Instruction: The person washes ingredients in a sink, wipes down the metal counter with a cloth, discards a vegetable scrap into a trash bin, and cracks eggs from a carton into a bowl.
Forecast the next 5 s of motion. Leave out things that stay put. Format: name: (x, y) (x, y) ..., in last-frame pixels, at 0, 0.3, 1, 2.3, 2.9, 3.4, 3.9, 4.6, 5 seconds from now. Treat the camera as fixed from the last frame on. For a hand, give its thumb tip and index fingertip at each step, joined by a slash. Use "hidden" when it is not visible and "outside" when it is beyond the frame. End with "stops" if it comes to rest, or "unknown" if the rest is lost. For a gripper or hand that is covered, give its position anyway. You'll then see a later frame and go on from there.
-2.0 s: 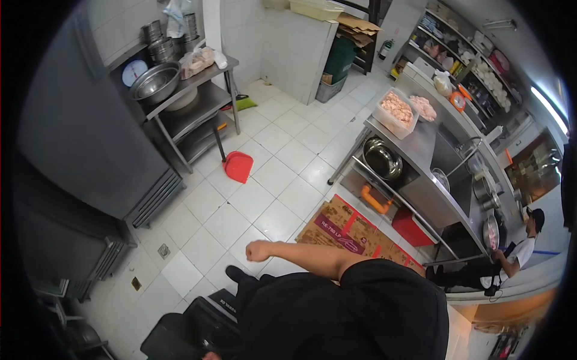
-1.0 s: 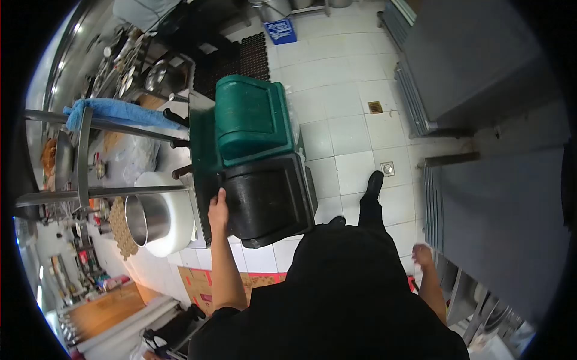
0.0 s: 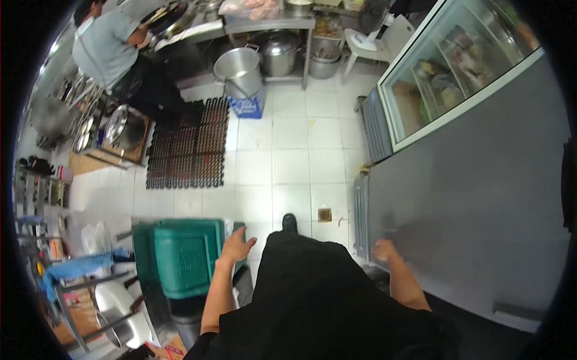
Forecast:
left hand: (255, 240)/(244, 228) (293, 133)/(285, 120) (269, 141)/(265, 149) (316, 55)/(311, 60) (328, 54)/(328, 59) (322, 52)/(320, 57) (325, 51)/(322, 57) (321, 49)/(316, 56) (334, 80)/(333, 89)
right hand: (375, 249)/(378, 244) (365, 222)/(363, 224) (341, 70)/(341, 72) outside outside outside outside outside outside

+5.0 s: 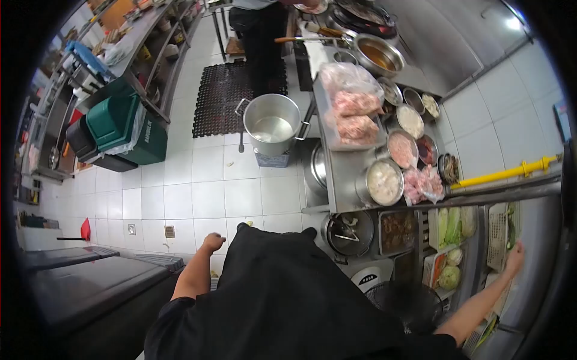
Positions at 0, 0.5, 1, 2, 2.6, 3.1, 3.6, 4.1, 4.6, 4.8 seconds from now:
long green vegetable scrap: (511, 230) (190, 193) (128, 178) (83, 154) (76, 140) (78, 148) (74, 155) (81, 154) (88, 148) (87, 148)
left hand: (226, 239)/(221, 238) (187, 207)/(183, 192) (125, 185)/(123, 178) (70, 179)/(70, 176) (64, 141)/(63, 134) (68, 122)/(70, 122) (73, 121)/(76, 127) (76, 124)/(79, 132) (74, 122)/(78, 128) (72, 120)/(75, 126)
right hand: (513, 243)/(515, 240) (188, 187)/(189, 180) (126, 171)/(129, 172) (82, 151)/(84, 150) (76, 138)/(78, 137) (75, 150)/(77, 150) (70, 160)/(72, 160) (80, 156)/(81, 155) (86, 148)/(88, 146) (85, 149)/(88, 147)

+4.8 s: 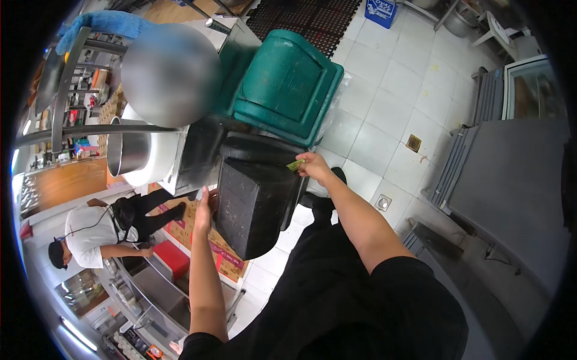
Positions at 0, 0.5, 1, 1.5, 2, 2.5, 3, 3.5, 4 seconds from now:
empty cardboard egg tray: (109, 127) (109, 127) (109, 127) (109, 127) (109, 127) (109, 127) (109, 127) (108, 98) (132, 67)
left hand: (206, 188)/(220, 192) (200, 232)/(194, 226) (265, 292)/(267, 290) (250, 301)/(252, 300) (233, 293)/(236, 293) (164, 243)/(166, 240) (105, 172)/(108, 171) (82, 141)/(86, 142) (95, 140)/(97, 139)
right hand: (298, 166)/(296, 159) (318, 156)/(317, 162) (392, 213)/(394, 218) (272, 264)/(274, 258) (229, 247)/(238, 243) (105, 193)/(99, 189) (91, 197)/(85, 190) (106, 197)/(104, 190) (101, 182)/(101, 175)

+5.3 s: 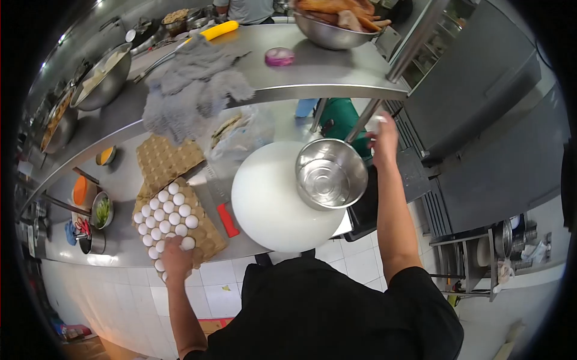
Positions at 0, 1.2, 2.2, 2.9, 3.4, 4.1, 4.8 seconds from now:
white egg: (372, 124) (400, 160) hidden hidden hidden hidden hidden
white egg: hidden (316, 174) (289, 197) (374, 154) (383, 138) (399, 146) hidden
white egg: hidden (301, 190) (285, 219) (315, 202) (274, 225) (301, 205) (392, 124)
left hand: (190, 250)/(181, 239) (320, 180)/(308, 166) (292, 200)/(281, 192) (337, 196)/(328, 188) (275, 204)/(275, 202) (299, 197)/(301, 185) (226, 214)/(202, 201)
right hand: (385, 122)/(385, 114) (386, 162)/(401, 148) (376, 208)/(387, 215) (375, 155)/(371, 140) (385, 131)/(378, 127) (380, 146)/(394, 132) (391, 118)/(392, 112)

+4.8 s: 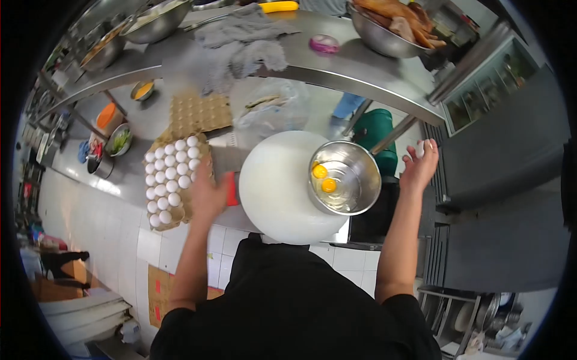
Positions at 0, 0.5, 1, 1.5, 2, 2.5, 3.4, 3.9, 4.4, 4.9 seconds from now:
white egg: (421, 149) (383, 163) (423, 170) hidden hidden hidden hidden hidden hidden hidden
white egg: (174, 199) (174, 197) (244, 175) (333, 208) (402, 144) (349, 160) hidden hidden hidden hidden
white egg: (163, 203) (163, 203) (163, 203) (163, 203) (163, 202) (160, 189) (331, 212) (408, 147) (354, 160) (387, 201)
white egg: (165, 217) (165, 217) (165, 217) (165, 217) (165, 217) (165, 217) (165, 217) (164, 215) (166, 200) (266, 188)
left hand: (229, 179)/(211, 159) (179, 199)/(166, 194) (240, 173)/(237, 169) (330, 205)/(325, 181) (169, 203)/(154, 200) (167, 190)/(155, 188) (327, 215)/(322, 195) (168, 216)/(155, 215) (171, 201)/(161, 204) (270, 192)/(265, 184)
right hand: (422, 143)/(425, 138) (372, 163)/(375, 154) (405, 161)/(422, 154) (332, 213)/(332, 182) (406, 141)/(402, 134) (344, 162)/(351, 159) (331, 214)/(336, 187) (410, 142)/(408, 136) (347, 162)/(354, 157) (390, 201)/(409, 188)

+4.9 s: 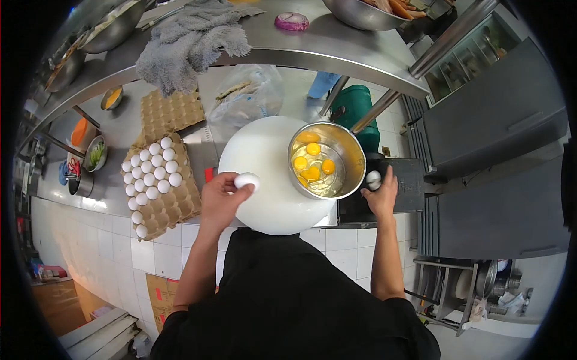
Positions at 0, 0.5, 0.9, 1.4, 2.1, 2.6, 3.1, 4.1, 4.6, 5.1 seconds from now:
white egg: (246, 182) (361, 145) (390, 122) (331, 150) hidden hidden hidden hidden hidden hidden
white egg: (163, 186) (163, 186) (163, 184) (164, 182) (239, 176) (225, 192) (259, 184) (394, 130) (335, 138) hidden
white egg: (152, 193) (152, 193) (152, 193) (152, 193) (152, 193) (152, 193) (152, 193) (162, 183) (208, 162) (289, 187)
left hand: (250, 186)/(244, 178) (251, 186)/(242, 171) (173, 190)/(168, 177) (174, 184)/(165, 176) (238, 184)/(232, 170) (226, 199)/(219, 186) (260, 193)/(256, 176) (168, 183)/(157, 185) (206, 163)/(202, 159) (287, 189)/(283, 173)
right hand: (377, 179)/(395, 164) (351, 153)/(358, 131) (395, 117)/(390, 109) (321, 151)/(331, 143) (349, 162)/(347, 155) (317, 175)/(314, 174) (391, 176)/(400, 168) (397, 125)/(394, 117) (329, 143)/(343, 126) (382, 176)/(404, 159)

